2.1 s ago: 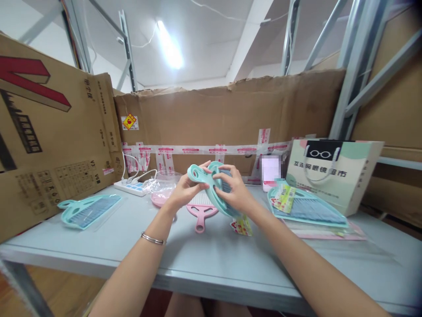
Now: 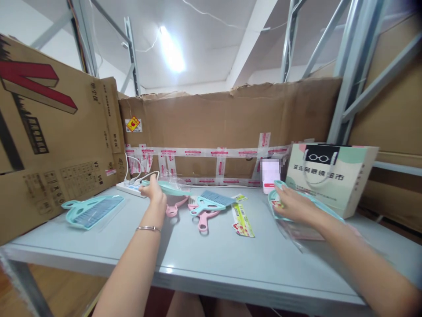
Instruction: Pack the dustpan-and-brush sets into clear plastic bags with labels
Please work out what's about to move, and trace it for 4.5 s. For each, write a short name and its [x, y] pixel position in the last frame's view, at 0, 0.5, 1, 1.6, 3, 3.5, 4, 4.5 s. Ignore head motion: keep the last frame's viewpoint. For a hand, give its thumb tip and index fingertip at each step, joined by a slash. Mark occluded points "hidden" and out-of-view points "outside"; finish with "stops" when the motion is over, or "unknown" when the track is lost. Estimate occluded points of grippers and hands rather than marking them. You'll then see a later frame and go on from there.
teal dustpan: [171, 188] [173, 192] [179, 194] [174, 195] stops
teal dustpan: [305, 204] [305, 204] [276, 198] [246, 191] [212, 181] [210, 181] [238, 176] [220, 182]
teal brush with blue bristles: [310, 202] [310, 202] [279, 195] [248, 189] [214, 177] [213, 176] [240, 173] [222, 178]
clear plastic bag: [305, 208] [305, 208] [277, 202] [248, 197] [212, 184] [212, 184] [175, 180] [166, 186]
green and yellow paper label: [285, 200] [285, 200] [260, 194] [233, 187] [210, 190] [212, 190] [243, 174] [227, 180]
left hand: [158, 173]/[156, 174] [140, 181]/[146, 184] [166, 179]/[163, 180] [209, 179]/[203, 171] [195, 173]/[196, 178] [192, 173]/[195, 182] [161, 175]/[158, 177] [204, 177]/[203, 169]
right hand: [275, 205]/[273, 190] [282, 214]/[278, 212] unknown

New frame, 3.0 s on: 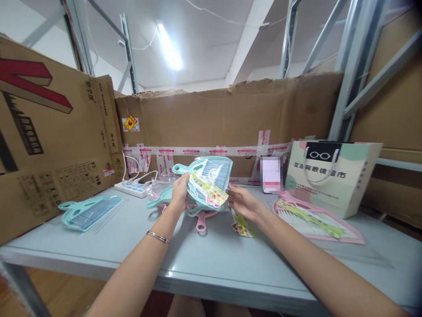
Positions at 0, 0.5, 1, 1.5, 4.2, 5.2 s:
teal dustpan: [208, 180] [206, 180] [236, 175] [216, 181] [164, 193] [164, 193]
teal brush with blue bristles: [210, 176] [209, 175] [238, 172] [218, 178] [216, 197] [216, 197]
clear plastic bag: [208, 184] [209, 184] [172, 179] [161, 186] hidden hidden
green and yellow paper label: [207, 190] [209, 189] [241, 173] [224, 179] [249, 203] [249, 203]
pink dustpan: [313, 222] [313, 222] [313, 222] [313, 222] hidden [213, 177]
pink brush with white bristles: [309, 217] [309, 217] [309, 217] [309, 217] hidden [212, 176]
clear plastic bag: [318, 226] [318, 226] [318, 226] [318, 226] hidden [211, 182]
green and yellow paper label: [310, 218] [310, 218] [310, 218] [310, 218] hidden [209, 170]
left hand: [192, 172]/[194, 177] [189, 172]/[192, 182] [157, 175]/[155, 177] [201, 176]/[200, 168] [195, 176]/[200, 173] [194, 174]/[191, 173]
right hand: [226, 185]/[226, 186] [226, 185]/[222, 188] [243, 177]/[245, 178] [229, 183]/[226, 187] unknown

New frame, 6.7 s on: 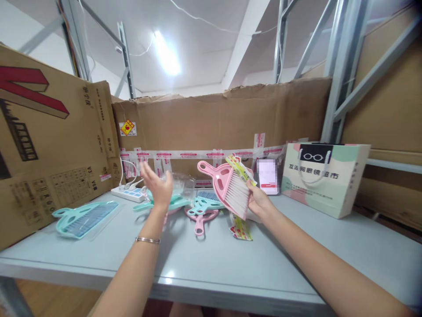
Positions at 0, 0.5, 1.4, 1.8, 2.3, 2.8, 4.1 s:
pink dustpan: [228, 187] [207, 185] [168, 184] [168, 186] [194, 199] [203, 220] [207, 219]
pink brush with white bristles: [230, 188] [210, 185] [246, 190] [260, 184] [246, 181] [246, 183] [216, 209]
green and yellow paper label: [241, 170] [237, 195] [250, 210] [250, 210] [250, 210] [250, 210] hidden
left hand: [171, 174]/[151, 164] [199, 181]/[197, 173] [164, 172]/[154, 174] [157, 173]/[149, 175] [175, 167]/[182, 167] [199, 185]/[201, 183] [203, 183]/[206, 182]
right hand: [244, 182]/[243, 180] [242, 179]/[244, 179] [240, 183]/[238, 184] [255, 171]/[256, 174] [241, 178]/[242, 175] [244, 178]/[245, 175] [214, 193]/[216, 199]

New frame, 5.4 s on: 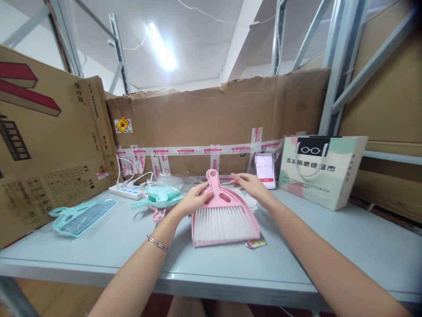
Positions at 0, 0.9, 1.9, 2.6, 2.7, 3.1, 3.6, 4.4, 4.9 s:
pink dustpan: [222, 217] [227, 222] [223, 225] [209, 212] [208, 212] [208, 210] [207, 208] [211, 196] [214, 197]
pink brush with white bristles: [222, 214] [226, 219] [223, 221] [208, 207] [207, 207] [207, 206] [206, 203] [209, 191] [213, 191]
green and yellow paper label: hidden hidden hidden [241, 197] [243, 194] [248, 190] [251, 171] [222, 205] [216, 208]
left hand: [214, 192]/[217, 185] [221, 196]/[214, 205] [216, 192]/[206, 202] [201, 182]/[198, 194] [201, 183]/[198, 193] [203, 191]/[201, 191] [202, 189]/[203, 191] [205, 185]/[207, 184] [214, 203]/[215, 189]
right hand: [232, 176]/[229, 182] [218, 189]/[220, 193] [215, 194]/[217, 195] [242, 209]/[248, 205] [246, 203]/[248, 199] [253, 185]/[253, 177] [257, 171]/[264, 167] [218, 199]/[211, 196] [211, 198]/[214, 191]

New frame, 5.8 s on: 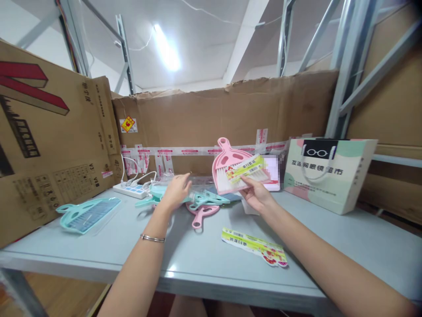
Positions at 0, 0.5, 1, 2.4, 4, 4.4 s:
pink dustpan: [236, 169] [239, 172] [228, 188] [221, 184] [220, 191] [223, 191]
pink brush with white bristles: [235, 166] [237, 169] [226, 186] [220, 181] [219, 189] [222, 189]
clear plastic bag: [193, 184] [191, 185] [192, 189] [204, 173] [216, 184] [220, 186]
green and yellow paper label: [244, 168] [247, 170] [235, 180] [228, 181] [232, 230] [232, 230]
left hand: [193, 185]/[194, 179] [179, 192]/[185, 195] [190, 191]/[191, 193] [213, 189]/[216, 187] [218, 194]/[209, 186] [209, 189]/[203, 191]
right hand: [240, 178]/[242, 171] [242, 178]/[244, 171] [236, 188]/[234, 182] [227, 188]/[228, 182] [232, 192]/[233, 191] [235, 190]/[237, 188]

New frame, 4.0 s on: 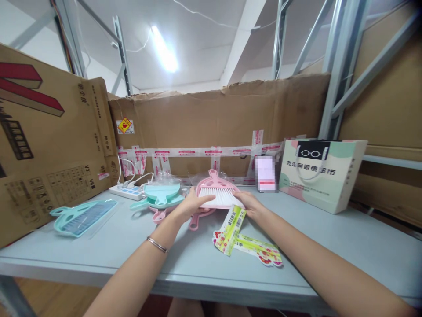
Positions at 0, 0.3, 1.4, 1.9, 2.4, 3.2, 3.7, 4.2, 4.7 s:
pink dustpan: [218, 192] [221, 192] [224, 176] [227, 194] [229, 195] [228, 193] [225, 196] [220, 190] [219, 186]
pink brush with white bristles: [217, 190] [220, 190] [224, 174] [226, 191] [228, 191] [227, 189] [224, 192] [219, 186] [218, 183]
clear plastic bag: [214, 185] [218, 187] [223, 170] [226, 185] [228, 187] [228, 188] [225, 190] [220, 190] [220, 192]
green and yellow paper label: [229, 230] [229, 230] [228, 233] [231, 214] [233, 197] [228, 196] [223, 196] [220, 192] [221, 190]
left hand: [216, 195]/[207, 187] [207, 190]/[201, 192] [225, 257]/[233, 256] unknown
right hand: [230, 193]/[231, 192] [232, 191]/[234, 189] [237, 180]/[237, 176] [240, 186]/[240, 184] [245, 186]/[240, 188] [240, 190]/[241, 189] [237, 190]/[235, 189] [234, 194]/[231, 192] [235, 194]/[234, 196]

